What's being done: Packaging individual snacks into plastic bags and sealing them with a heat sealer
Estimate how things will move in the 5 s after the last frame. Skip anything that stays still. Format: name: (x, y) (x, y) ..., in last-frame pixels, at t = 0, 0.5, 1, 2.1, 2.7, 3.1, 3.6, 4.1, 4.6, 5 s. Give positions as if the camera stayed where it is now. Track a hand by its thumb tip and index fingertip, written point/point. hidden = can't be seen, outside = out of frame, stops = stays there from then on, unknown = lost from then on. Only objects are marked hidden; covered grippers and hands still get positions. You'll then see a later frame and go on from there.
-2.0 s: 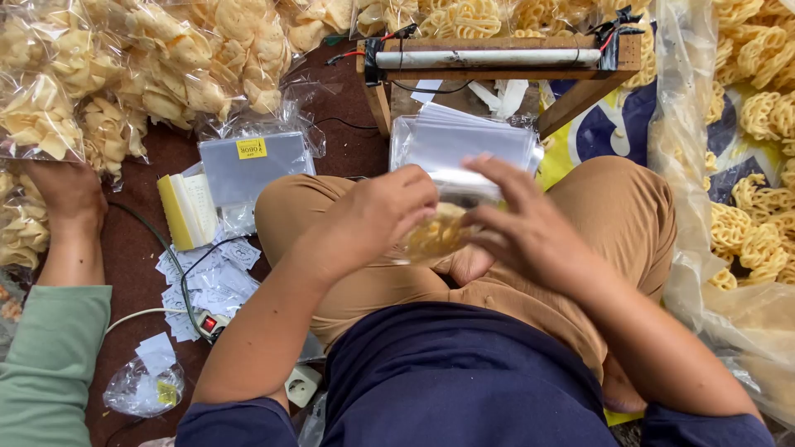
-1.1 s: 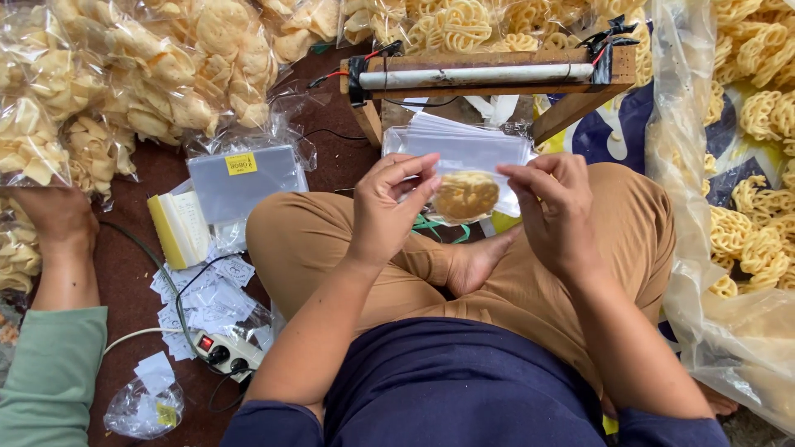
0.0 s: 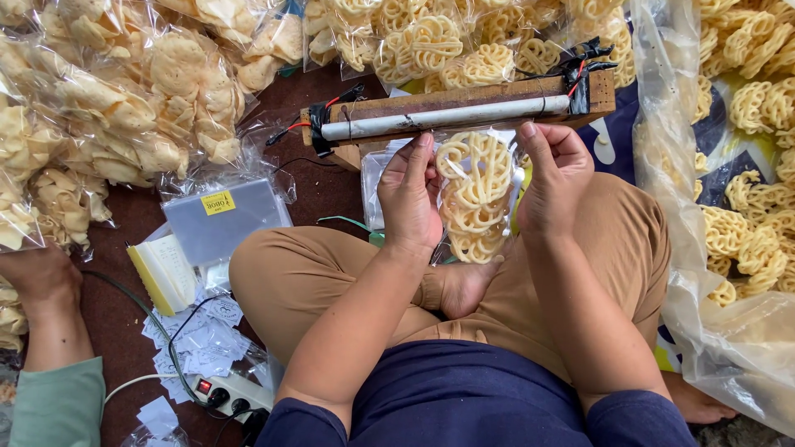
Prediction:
clear bag of wheel crackers: (475, 194) (475, 194) (477, 215) hidden hidden hidden hidden hidden hidden hidden
small clear plastic bag: hidden hidden hidden (435, 192) (434, 201) (490, 286) (487, 240) (523, 271) (526, 283) (517, 276)
wheel-shaped cracker: hidden hidden hidden hidden hidden hidden (709, 225) (548, 259) (538, 266) (513, 276)
left hand: (429, 141)/(429, 147) (429, 142)/(429, 148) (446, 216)/(445, 217) (422, 221)/(419, 223) (413, 218)/(415, 209) (516, 266)/(506, 264) (483, 249)/(489, 204) (517, 242)/(530, 233) (519, 307)/(515, 275) (522, 293)/(528, 262)
right hand: (522, 123)/(529, 130) (522, 122)/(529, 129) (544, 221)/(549, 166) (456, 240)/(450, 217) (462, 213)/(460, 206) (499, 267)/(516, 266) (691, 243)/(718, 210) (550, 278)/(551, 259) (552, 261)/(587, 250) (704, 208)/(702, 196)

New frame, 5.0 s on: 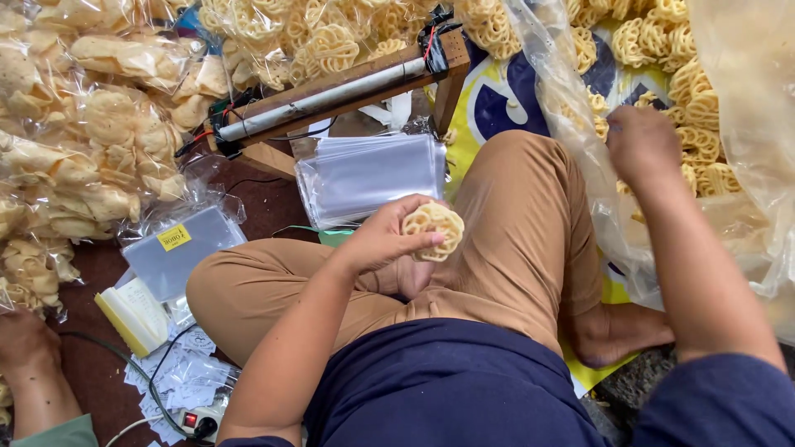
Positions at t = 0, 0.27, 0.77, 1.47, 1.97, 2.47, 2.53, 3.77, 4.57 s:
small clear plastic bag: (437, 231) (436, 224) (445, 220) (434, 219) (432, 211) (373, 248) (373, 247) (394, 257) (363, 216)
wheel-shaped cracker: (434, 231) (434, 216) (434, 222) (429, 238) (416, 232) (359, 272) (355, 274) hidden hidden
wheel-shaped cracker: hidden hidden (473, 203) (435, 203) (433, 201) (374, 238) (371, 241) hidden hidden
wheel-shaped cracker: hidden hidden hidden (599, 118) (543, 107) (410, 213) (402, 218) (393, 241) (362, 215)
left hand: (443, 244)/(446, 217) (441, 235)/(440, 195) (444, 248)/(456, 203) (445, 205)/(443, 191) (447, 215)/(434, 177) (395, 256)/(377, 204) (391, 259)/(376, 210) (422, 278)/(398, 220) (358, 256)/(336, 194)
right hand: (605, 139)/(601, 129) (622, 160)/(651, 149) (488, 186)/(471, 172) (596, 119)/(613, 114) (563, 106)/(583, 93) (416, 201)/(408, 179) (408, 207)/(402, 187) (398, 225)/(407, 223) (408, 210)/(398, 209)

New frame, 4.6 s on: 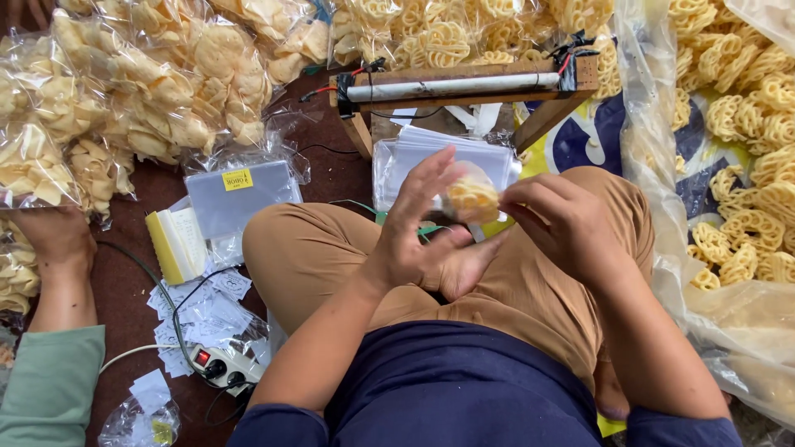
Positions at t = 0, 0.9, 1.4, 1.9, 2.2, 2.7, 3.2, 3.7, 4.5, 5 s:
small clear plastic bag: (472, 199) (468, 174) (474, 160) (472, 157) (472, 158) (441, 200) hidden hidden hidden hidden
wheel-shaped cracker: (472, 197) (468, 173) (476, 139) (475, 138) (475, 137) (444, 195) hidden hidden hidden hidden
small clear plastic bag: hidden hidden hidden hidden hidden hidden hidden (442, 175) (462, 202) (356, 178)
left hand: (470, 232)/(461, 170) (438, 167)/(438, 151) (438, 114)/(437, 117) (441, 109)/(437, 116) (441, 111)/(438, 117) (402, 182)/(409, 187) (446, 204)/(444, 180) (441, 199)/(441, 193) (431, 162)/(426, 184) (338, 176)/(339, 182)
right hand: (509, 206)/(502, 202) (510, 169)/(506, 163) (520, 100)/(522, 108) (519, 102)/(523, 108) (519, 100)/(522, 106) (518, 167)/(510, 166) (468, 185)/(458, 181) (463, 203)/(467, 201) (510, 178)/(512, 182) (465, 167)/(481, 160)

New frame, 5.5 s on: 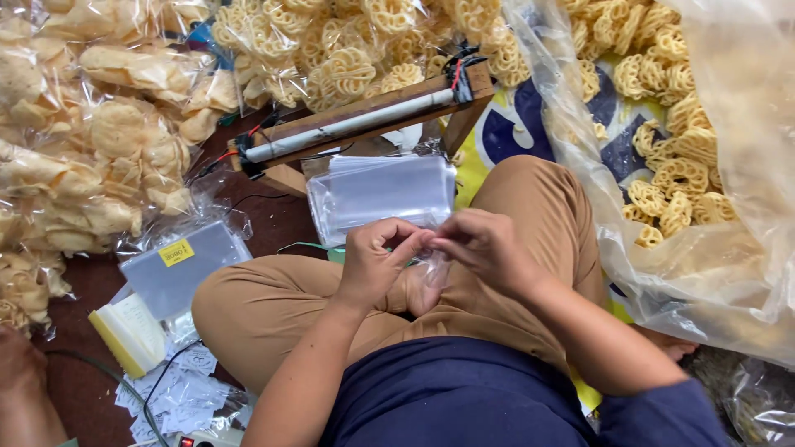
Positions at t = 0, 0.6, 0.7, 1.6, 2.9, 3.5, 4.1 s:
small clear plastic bag: (426, 263) (360, 231) (363, 231) (423, 228) (457, 247) (452, 227) (455, 241)
wheel-shaped cracker: hidden hidden hidden (633, 120) (451, 246) (450, 224) (444, 262)
wheel-shaped cracker: hidden hidden hidden hidden hidden (516, 167) (453, 228)
large plastic sack of crackers: (671, 176) (688, 170) (691, 175) (667, 173) stops
left hand: (435, 235)/(429, 237) (329, 245)/(322, 219) (344, 239)/(343, 222) (405, 210)/(413, 207) (461, 259)/(459, 233) (451, 247)/(456, 208) (473, 247)/(463, 223)
right hand: (428, 245)/(435, 243) (750, 134)/(773, 132) (752, 139)/(779, 137) (640, 138)/(655, 120) (524, 187)/(514, 169) (545, 165)/(551, 145) (473, 217)/(481, 216)

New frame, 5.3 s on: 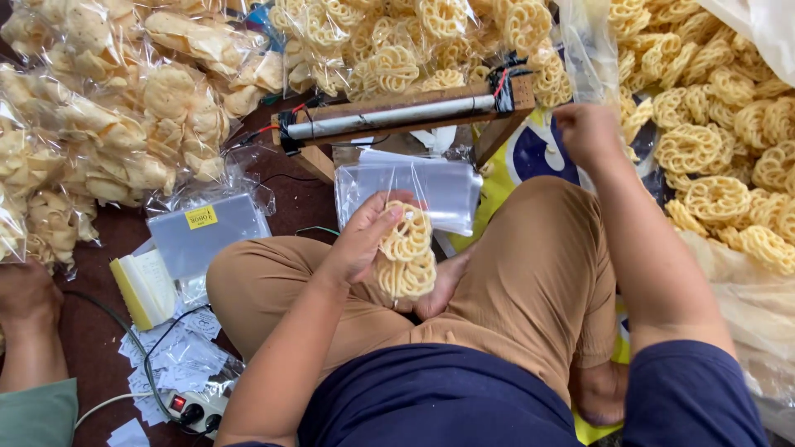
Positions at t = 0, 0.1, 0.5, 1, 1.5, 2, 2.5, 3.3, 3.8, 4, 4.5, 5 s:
small clear plastic bag: (405, 242) (405, 244) (409, 237) (383, 255) (382, 262) (392, 240) (418, 244) (425, 184) (427, 186) (429, 186) (429, 185) (408, 228)
wheel-shaped cracker: (406, 274) (406, 280) (409, 271) (366, 275) hidden hidden hidden hidden hidden hidden hidden hidden
wheel-shaped cracker: (404, 231) (404, 236) (406, 231) (390, 249) hidden hidden hidden hidden hidden hidden hidden hidden
wheel-shaped cracker: hidden hidden hidden (457, 186) (390, 250) (392, 225) (416, 232) (425, 183) (426, 163) (428, 162) (428, 162) hidden
left hand: (400, 212)/(410, 200) (396, 211)/(407, 205) (401, 204)/(405, 191) (417, 257)/(411, 210) (403, 277)/(394, 229) (407, 231)/(388, 184) (392, 217)/(388, 207) (388, 185)/(387, 180) (386, 137)/(386, 144) (386, 136)/(386, 142) (387, 137)/(388, 140) (407, 218)/(403, 215)
right hand: (564, 120)/(554, 113) (530, 136)/(535, 104) (526, 136)/(522, 125) (468, 198)/(478, 168) (404, 243)/(406, 238) (446, 182)/(429, 170) (456, 193)/(442, 195) (465, 160)/(463, 162) (462, 124)/(470, 129) (463, 123)/(471, 127) (464, 122)/(472, 126) (421, 221)/(419, 222)

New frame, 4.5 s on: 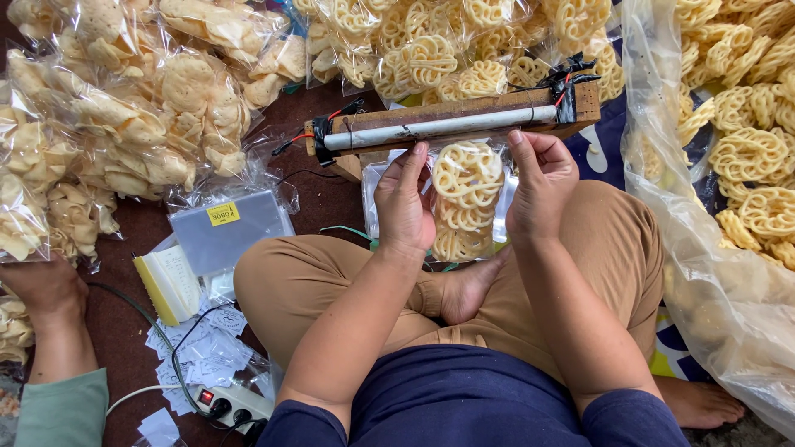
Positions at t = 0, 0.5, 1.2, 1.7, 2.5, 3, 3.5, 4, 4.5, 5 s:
small clear plastic bag: (467, 199) (453, 258) hidden hidden hidden hidden hidden hidden hidden hidden
small clear plastic bag: hidden hidden (435, 200) (439, 201) (516, 280) (473, 253) (512, 265) (524, 291) (520, 286) (528, 265)
wheel-shaped cracker: hidden hidden hidden hidden hidden hidden (534, 250) (535, 271) (518, 281) (523, 263)
wheel-shaped cracker: hidden hidden hidden hidden hidden hidden hidden hidden (760, 161) (606, 216)
left hand: (425, 148)/(425, 149) (453, 248)/(447, 243) (428, 224)/(425, 211) (427, 214)/(421, 216) (519, 254)/(502, 229) (441, 234)/(450, 236) (513, 234)/(521, 225) (514, 282)/(524, 247) (517, 279)/(522, 261) (527, 282)/(534, 239)
right hand: (510, 132)/(517, 136) (468, 251)/(465, 252) (438, 235)/(443, 212) (450, 217)/(454, 214) (510, 258)/(522, 256) (702, 138)/(681, 127) (531, 268)/(545, 241) (561, 303)/(573, 220) (717, 188)/(729, 158) (621, 218)/(634, 174)

